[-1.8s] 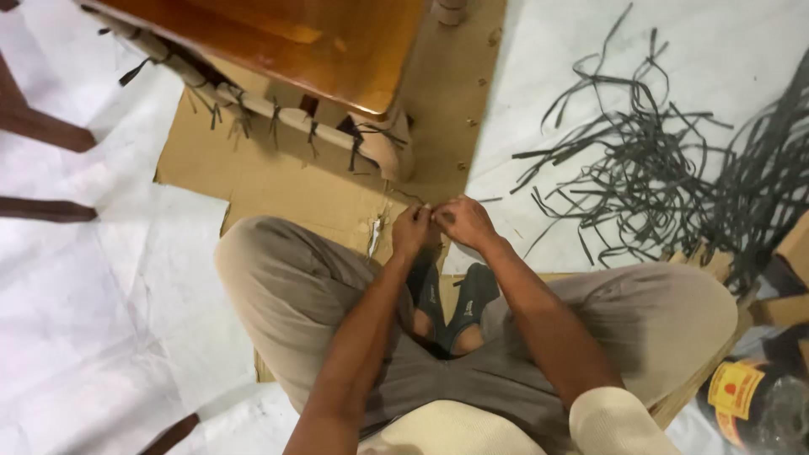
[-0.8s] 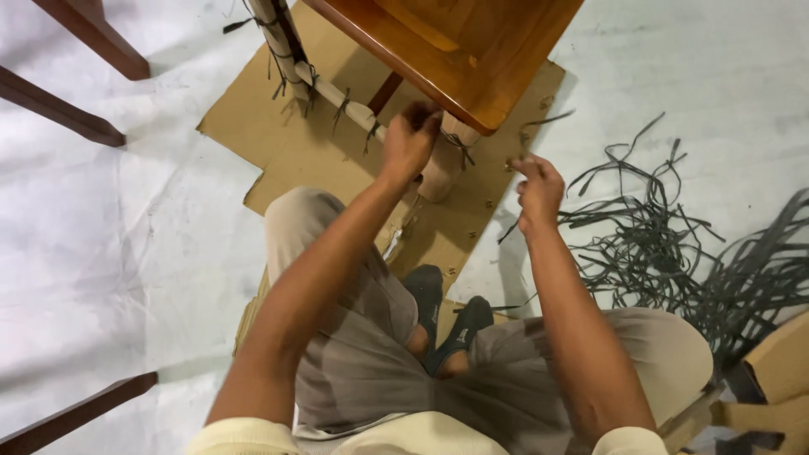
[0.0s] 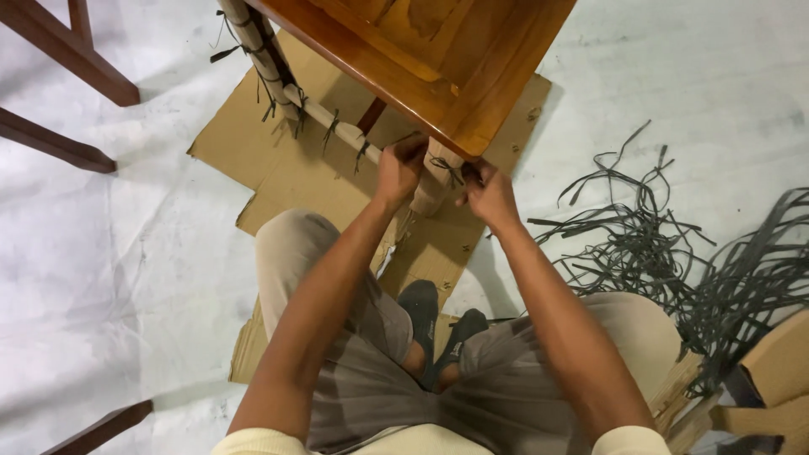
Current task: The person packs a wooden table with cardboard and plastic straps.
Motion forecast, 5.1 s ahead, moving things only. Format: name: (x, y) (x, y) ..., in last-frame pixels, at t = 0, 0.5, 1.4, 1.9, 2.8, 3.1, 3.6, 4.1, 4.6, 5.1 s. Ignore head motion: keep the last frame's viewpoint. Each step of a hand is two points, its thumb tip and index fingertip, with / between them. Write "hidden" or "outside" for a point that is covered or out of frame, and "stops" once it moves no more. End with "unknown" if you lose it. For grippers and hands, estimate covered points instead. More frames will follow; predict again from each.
dark plastic strap: (460, 169) (455, 172) (445, 181) (450, 182) (451, 196) (452, 198) (451, 193) (451, 192) (450, 189) (449, 185)
left hand: (423, 147)/(428, 140) (410, 171)/(414, 158) (429, 184)/(429, 184) (439, 191)/(441, 194) (446, 194)/(447, 199) (446, 194)/(449, 199) (446, 196)/(450, 197) (448, 208)/(451, 205) (443, 198)/(445, 201) (439, 188)/(443, 193)
right hand: (466, 171)/(461, 164) (468, 171)/(463, 159) (462, 179)/(463, 159) (468, 189)/(466, 187) (460, 205)/(464, 205) (459, 217)/(459, 206) (456, 207)/(458, 201) (463, 206)/(456, 189) (459, 201)/(457, 190) (459, 197)/(461, 190)

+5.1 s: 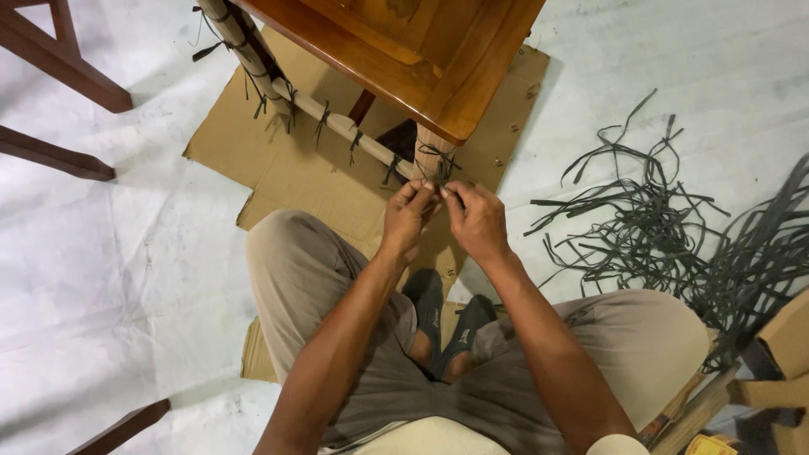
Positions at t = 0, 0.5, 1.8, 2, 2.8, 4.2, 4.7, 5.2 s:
left hand: (428, 185)/(433, 190) (431, 197)/(432, 185) (413, 184)/(411, 180) (414, 188)/(413, 183) (435, 204)/(434, 191) (431, 178)/(428, 170) (431, 179)/(428, 175) (432, 182)/(429, 176)
right hand: (447, 194)/(449, 186) (443, 193)/(442, 186) (470, 162)/(469, 159) (468, 163)/(469, 159) (447, 187)/(439, 176) (446, 185)/(446, 179) stops

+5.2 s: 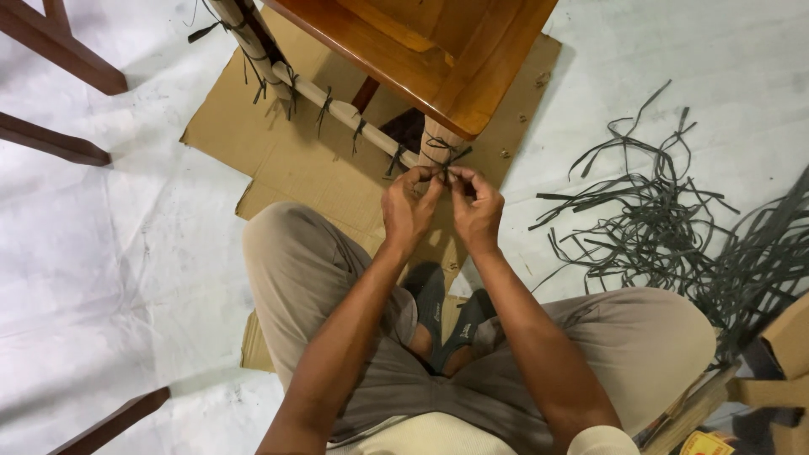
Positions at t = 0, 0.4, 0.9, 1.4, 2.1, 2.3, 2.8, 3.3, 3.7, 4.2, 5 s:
dark plastic strap: (542, 282) (542, 282) (542, 282) (542, 282) (542, 282) (542, 282) (542, 282) (542, 282) (542, 282) (553, 294) (521, 228)
left hand: (438, 177)/(434, 170) (437, 175)/(434, 175) (431, 182)/(432, 164) (431, 180)/(433, 171) (423, 171)/(423, 163) (425, 171)/(424, 162) (446, 171)/(433, 170) (459, 189)/(449, 188) (488, 239)/(480, 238) (494, 271)/(489, 266) (496, 238)/(494, 231)
right hand: (454, 179)/(453, 170) (448, 186)/(448, 170) (447, 181)/(447, 175) (448, 184)/(447, 176) (460, 191)/(463, 183) (461, 193)/(464, 187) (453, 198)/(456, 189) (474, 202)/(477, 195) (498, 232)/(502, 222) (543, 260)/(565, 258) (513, 238)/(512, 229)

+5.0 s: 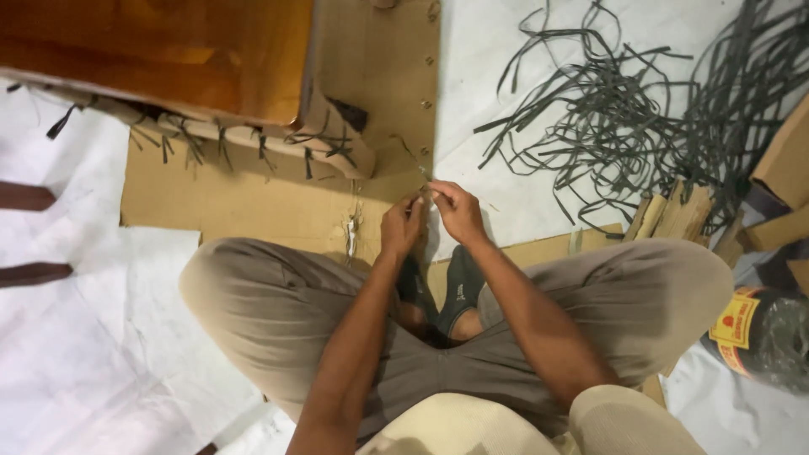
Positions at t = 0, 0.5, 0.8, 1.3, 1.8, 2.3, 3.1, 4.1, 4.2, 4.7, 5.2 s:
dark plastic strap: (427, 183) (413, 190) (410, 193) (402, 180) (393, 122) (364, 142) (349, 176) (356, 174) (358, 174) (365, 177) (354, 176)
left hand: (419, 200)/(418, 193) (383, 184)/(385, 182) (357, 180)/(361, 190) (357, 181)/(360, 188) (290, 137)/(287, 123) (306, 155)/(308, 136) (336, 183)/(342, 186) (350, 184)/(355, 185) (354, 186)/(358, 186) (361, 195)/(362, 189) (344, 186)/(344, 187)
right hand: (434, 193)/(432, 185) (420, 196)/(418, 200) (421, 198)/(427, 201) (405, 190)/(409, 197) (377, 130)/(369, 122) (357, 141)/(350, 134) (363, 169)/(364, 167) (361, 181)/(362, 176) (350, 182)/(352, 175) (350, 180)/(356, 176) (345, 188)/(336, 178)

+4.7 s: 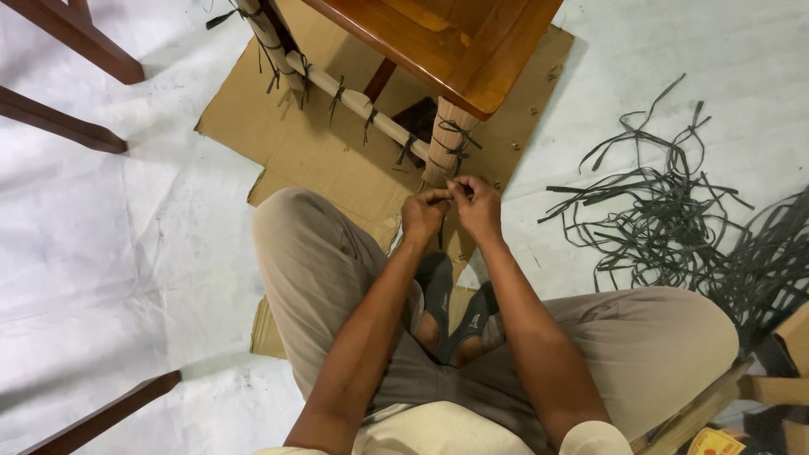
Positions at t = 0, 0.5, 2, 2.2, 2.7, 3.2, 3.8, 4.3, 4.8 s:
dark plastic strap: (446, 185) (442, 180) (440, 174) stops
left hand: (447, 200)/(448, 195) (441, 186)/(438, 187) (434, 180)/(438, 178) (436, 190)/(437, 179) (437, 184)/(430, 187) (421, 176)/(419, 171) (413, 173)/(413, 166) (437, 190)/(438, 180) (439, 183)/(436, 178)
right hand: (450, 183)/(454, 182) (452, 189)/(448, 176) (450, 182)/(448, 174) (447, 185)/(446, 177) (455, 191)/(451, 177) (466, 169)/(471, 169) (465, 173)/(473, 171) (452, 181)/(446, 172) (444, 182)/(443, 170)

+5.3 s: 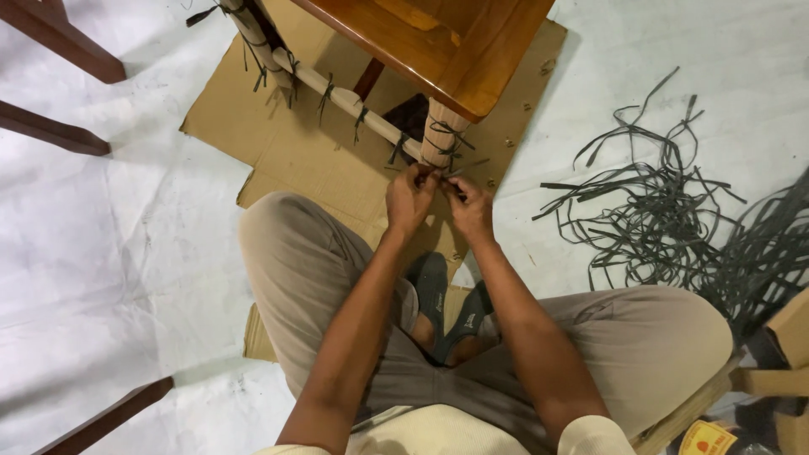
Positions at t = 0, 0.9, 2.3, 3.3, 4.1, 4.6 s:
left hand: (437, 170)/(430, 172) (437, 174)/(431, 176) (433, 172)/(431, 169) (434, 164)/(435, 162) (435, 174)/(436, 166) (452, 198)/(447, 192)
right hand: (445, 185)/(448, 180) (448, 182)/(445, 176) (446, 183)/(443, 183) (449, 188)/(447, 194) (462, 203)/(462, 196) (475, 216)/(474, 210)

